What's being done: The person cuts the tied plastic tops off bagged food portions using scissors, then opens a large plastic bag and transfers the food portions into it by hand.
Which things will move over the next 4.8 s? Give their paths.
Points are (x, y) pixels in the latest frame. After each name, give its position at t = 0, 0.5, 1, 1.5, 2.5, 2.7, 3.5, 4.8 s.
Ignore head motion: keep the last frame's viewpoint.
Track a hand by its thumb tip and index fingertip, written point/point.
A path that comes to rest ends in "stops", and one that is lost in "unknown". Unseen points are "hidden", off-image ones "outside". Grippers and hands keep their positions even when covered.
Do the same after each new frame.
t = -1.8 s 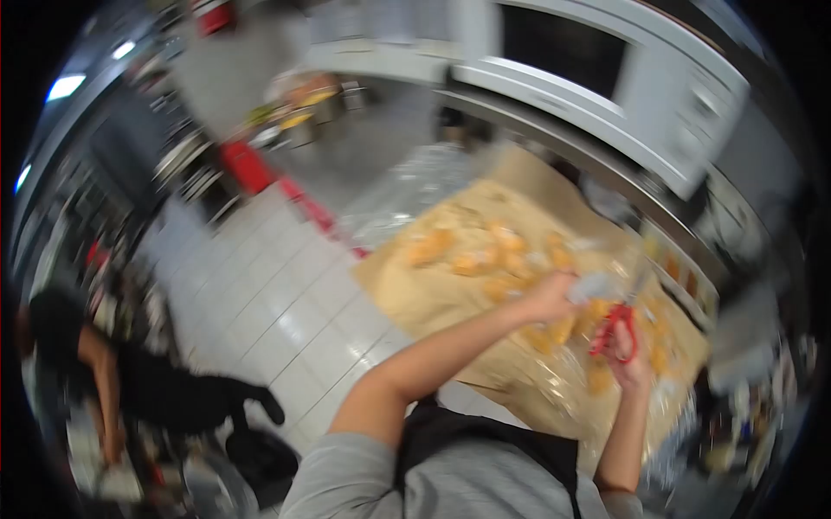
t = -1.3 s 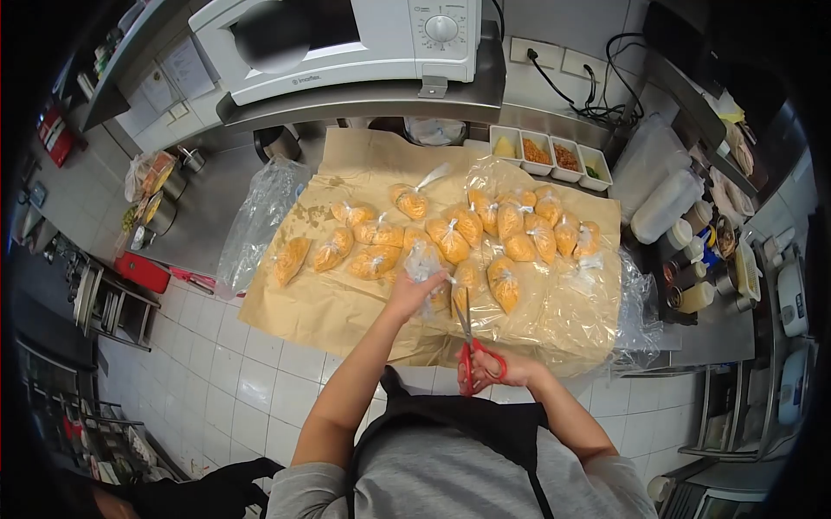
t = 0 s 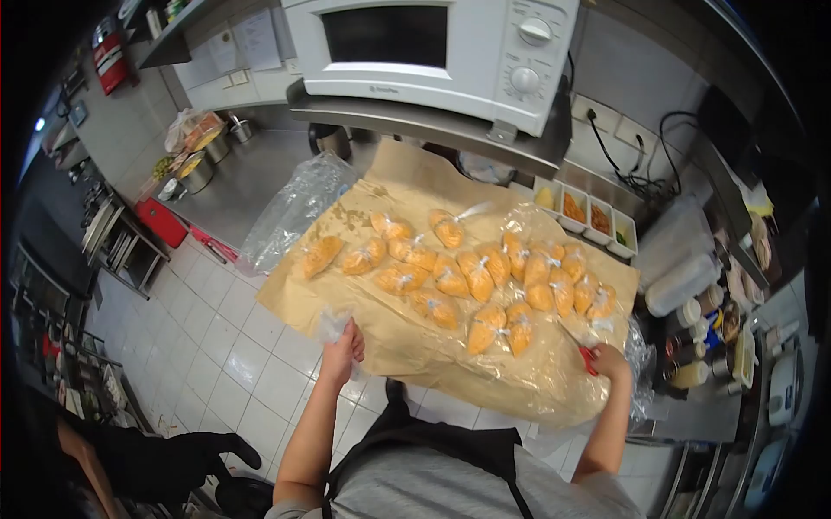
red-handled scissors: (583, 352) (485, 261) (476, 237) (473, 227) hidden hidden (582, 342) (582, 342)
bunch of clear plastic scraps: (335, 326) (487, 199) (493, 210) (494, 201) (389, 446) (365, 491) outside hidden
thin translucent trash bag: hidden hidden hidden hidden hidden hidden (571, 464) (591, 443)
left hand: (354, 318)/(353, 336) (479, 207)/(479, 207) stops
right hand: (587, 366)/(594, 352) (472, 281)/(494, 275) (461, 248)/(490, 253) (459, 232)/(480, 235) unknown

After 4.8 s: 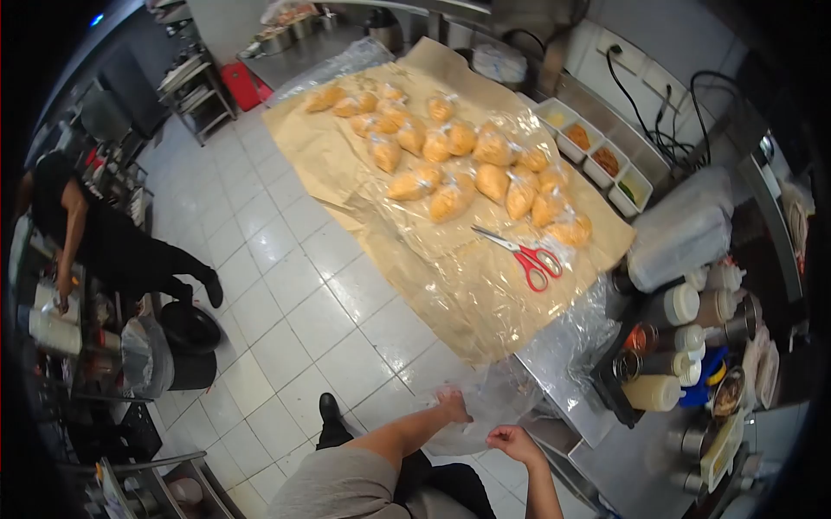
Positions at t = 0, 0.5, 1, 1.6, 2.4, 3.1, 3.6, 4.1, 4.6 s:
large clear plastic bag: (331, 67) (331, 67) (331, 67) (331, 67) (236, 80) (168, 176) (194, 166) (210, 162) (218, 119)
left hand: (473, 420)/(459, 394) (342, 393)/(345, 404) (284, 451)/(285, 455) (201, 288)/(204, 287) (199, 87)/(204, 89) (143, 156)/(145, 152) (156, 177)/(163, 172) (168, 165)/(172, 165) (185, 151)/(183, 143)
right hand: (487, 441)/(486, 439) (399, 432)/(393, 414) (296, 345)/(296, 329) (347, 62)/(368, 55) (194, 96)/(195, 94) (207, 138)/(213, 133) (198, 135)/(196, 133) (217, 136)/(217, 135) (204, 136)/(198, 139)

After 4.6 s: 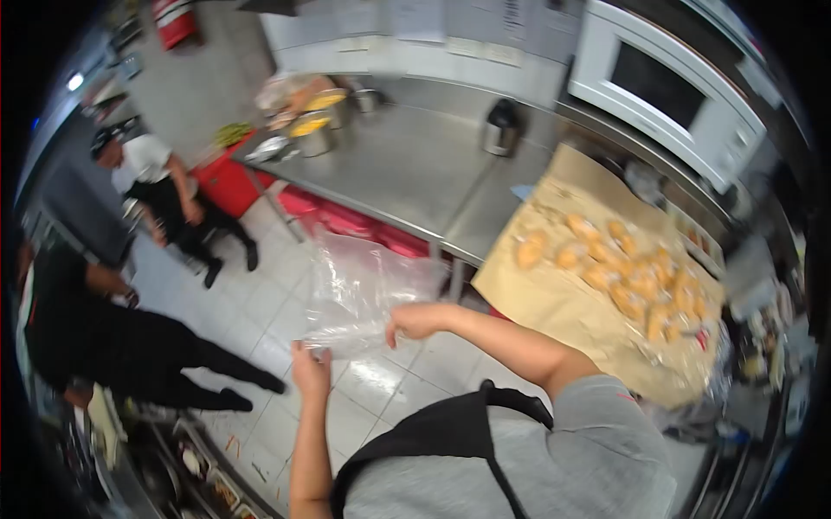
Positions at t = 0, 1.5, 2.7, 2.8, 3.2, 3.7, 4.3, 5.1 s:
large clear plastic bag: (366, 292) (494, 182) (461, 166) (458, 165) (467, 167) (462, 171) (461, 168) (514, 170)
bagged orange food portion: (602, 268) (602, 268) (602, 268) (602, 268) (602, 268) (585, 248) (467, 197) hidden
bagged orange food portion: (628, 302) (628, 302) (628, 302) (622, 298) (599, 283) (589, 271) hidden hidden
left hand: (329, 357)/(313, 344) (472, 190)/(485, 142) (429, 153)/(439, 120) (427, 152)/(437, 119) (450, 151)/(461, 116) (431, 168)/(435, 131) (426, 160)/(437, 132) (482, 171)/(485, 141)
right hand: (402, 339)/(387, 346) (591, 253)/(572, 230) (502, 162)/(508, 154) (547, 192)/(559, 183) (585, 268)/(605, 247) (582, 233)/(586, 217) (466, 176)/(469, 171) (611, 232)/(616, 216)

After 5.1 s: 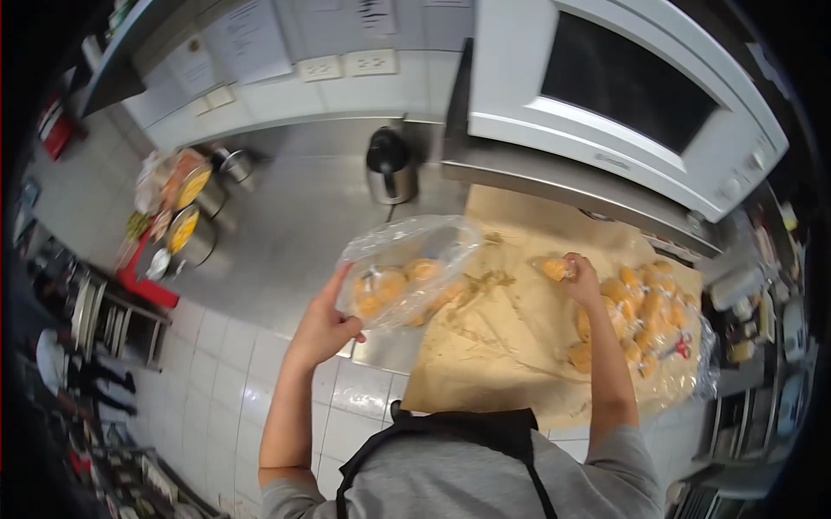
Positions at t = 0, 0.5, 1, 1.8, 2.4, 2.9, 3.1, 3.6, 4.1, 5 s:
large clear plastic bag: (408, 270) (381, 276) (394, 275) (370, 288) (394, 273) (399, 278) (399, 281) (384, 277) (390, 267) (384, 269)
bagged orange food portion: (582, 356) (582, 356) (581, 327) (365, 294) hidden hidden hidden hidden hidden hidden
bagged orange food portion: (600, 320) (600, 320) (600, 320) (600, 320) (600, 320) (580, 313) (567, 307) (366, 277) hidden hidden
bagged orange food portion: (616, 304) (616, 304) (616, 304) (616, 304) (616, 304) (612, 291) (570, 288) (523, 319) (523, 319) hidden
left hand: (353, 323)/(348, 262) (324, 328)/(316, 265) (344, 330)/(340, 266) (320, 326)/(309, 270) (339, 290)/(336, 239) (342, 299)/(334, 248) (338, 309)/(332, 255) (330, 298)/(328, 245) (330, 266)/(328, 223) (316, 285)/(316, 238)
right hand: (561, 280)/(565, 255) (454, 295)/(447, 258) (563, 352)/(589, 327) (373, 292)/(360, 268) (532, 284)/(534, 249) (581, 328)/(594, 298) (567, 317)/(579, 283) (389, 290)/(372, 254) (491, 265)/(494, 236) (425, 263)/(443, 253)

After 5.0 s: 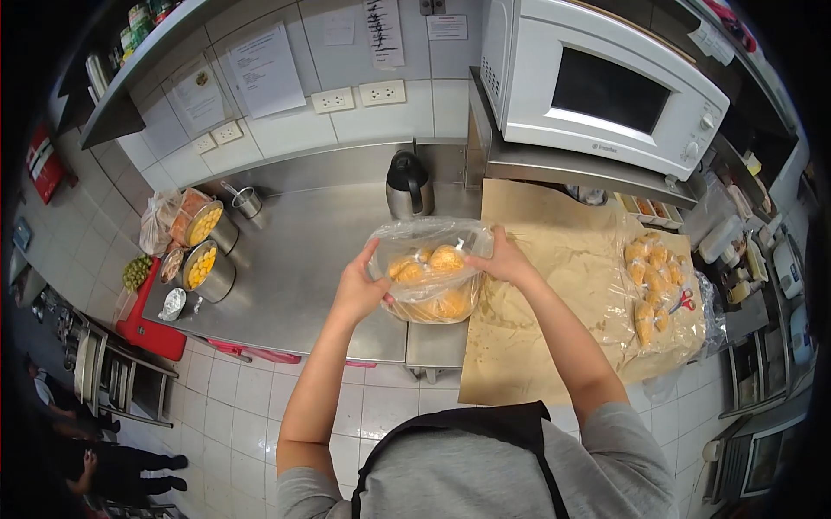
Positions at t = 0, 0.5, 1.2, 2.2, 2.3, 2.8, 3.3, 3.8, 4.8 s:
large clear plastic bag: (430, 270) (437, 253) (441, 254) (435, 257) (436, 256) (445, 259) stops
bagged orange food portion: (644, 323) (644, 323) (647, 317) (426, 252) hidden hidden hidden hidden hidden
bagged orange food portion: (629, 257) (629, 257) (629, 257) hidden hidden (631, 267) (608, 294) (599, 263) (424, 244)
left hand: (385, 281)/(376, 241) (389, 258)/(376, 220) (413, 256)/(401, 242) (392, 258)/(366, 220) (391, 253)/(368, 215) (426, 246)/(404, 215) (613, 298)/(620, 277) (586, 294)/(581, 261) (386, 268)/(382, 240)
right hand: (473, 252)/(485, 243) (500, 216)/(501, 213) (642, 322)/(650, 290) (443, 258)/(425, 240) (482, 240)/(463, 229) (641, 282)/(643, 254) (626, 306)/(623, 276) (628, 270)/(620, 253) (465, 261)/(449, 228)

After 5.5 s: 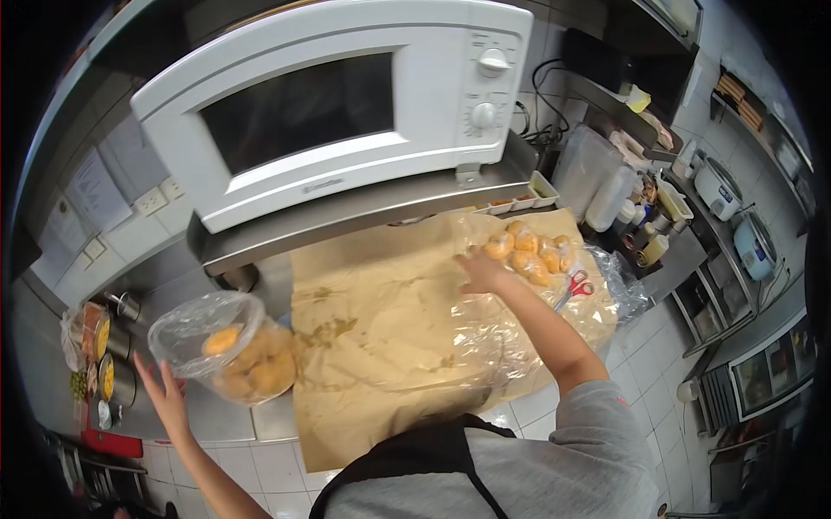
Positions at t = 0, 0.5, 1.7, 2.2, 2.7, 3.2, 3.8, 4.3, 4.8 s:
large clear plastic bag: (223, 346) (223, 346) (230, 347) (232, 350) (213, 350) (224, 333) (235, 349) (239, 344) (240, 343)
bagged orange food portion: (499, 245) (499, 245) (197, 341) hidden hidden hidden hidden hidden hidden
bagged orange food portion: (528, 266) (509, 268) (286, 301) (195, 345) (202, 348) hidden hidden hidden hidden
bagged orange food portion: (523, 237) (523, 237) (523, 237) (523, 237) (523, 237) (523, 237) (523, 237) (490, 236) (391, 284)
bagged orange food portion: (564, 253) (564, 253) (564, 253) (564, 253) (564, 253) (564, 253) (565, 249) (523, 258) (434, 277)
left hand: (163, 366)/(139, 353) (431, 305)/(435, 288) (184, 352)/(180, 335) (173, 368)/(160, 350) (147, 369)/(137, 333) (142, 331)/(142, 308) (168, 362)/(164, 344) (188, 380)/(173, 350) (181, 378)/(166, 328)
right hand: (464, 292)/(457, 258) (515, 284)/(513, 258) (340, 304)/(295, 268) (210, 355)/(189, 331) (222, 365)/(193, 335) (260, 312)/(253, 311) (555, 248)/(556, 233) (494, 245)/(501, 226) (423, 282)/(395, 246)

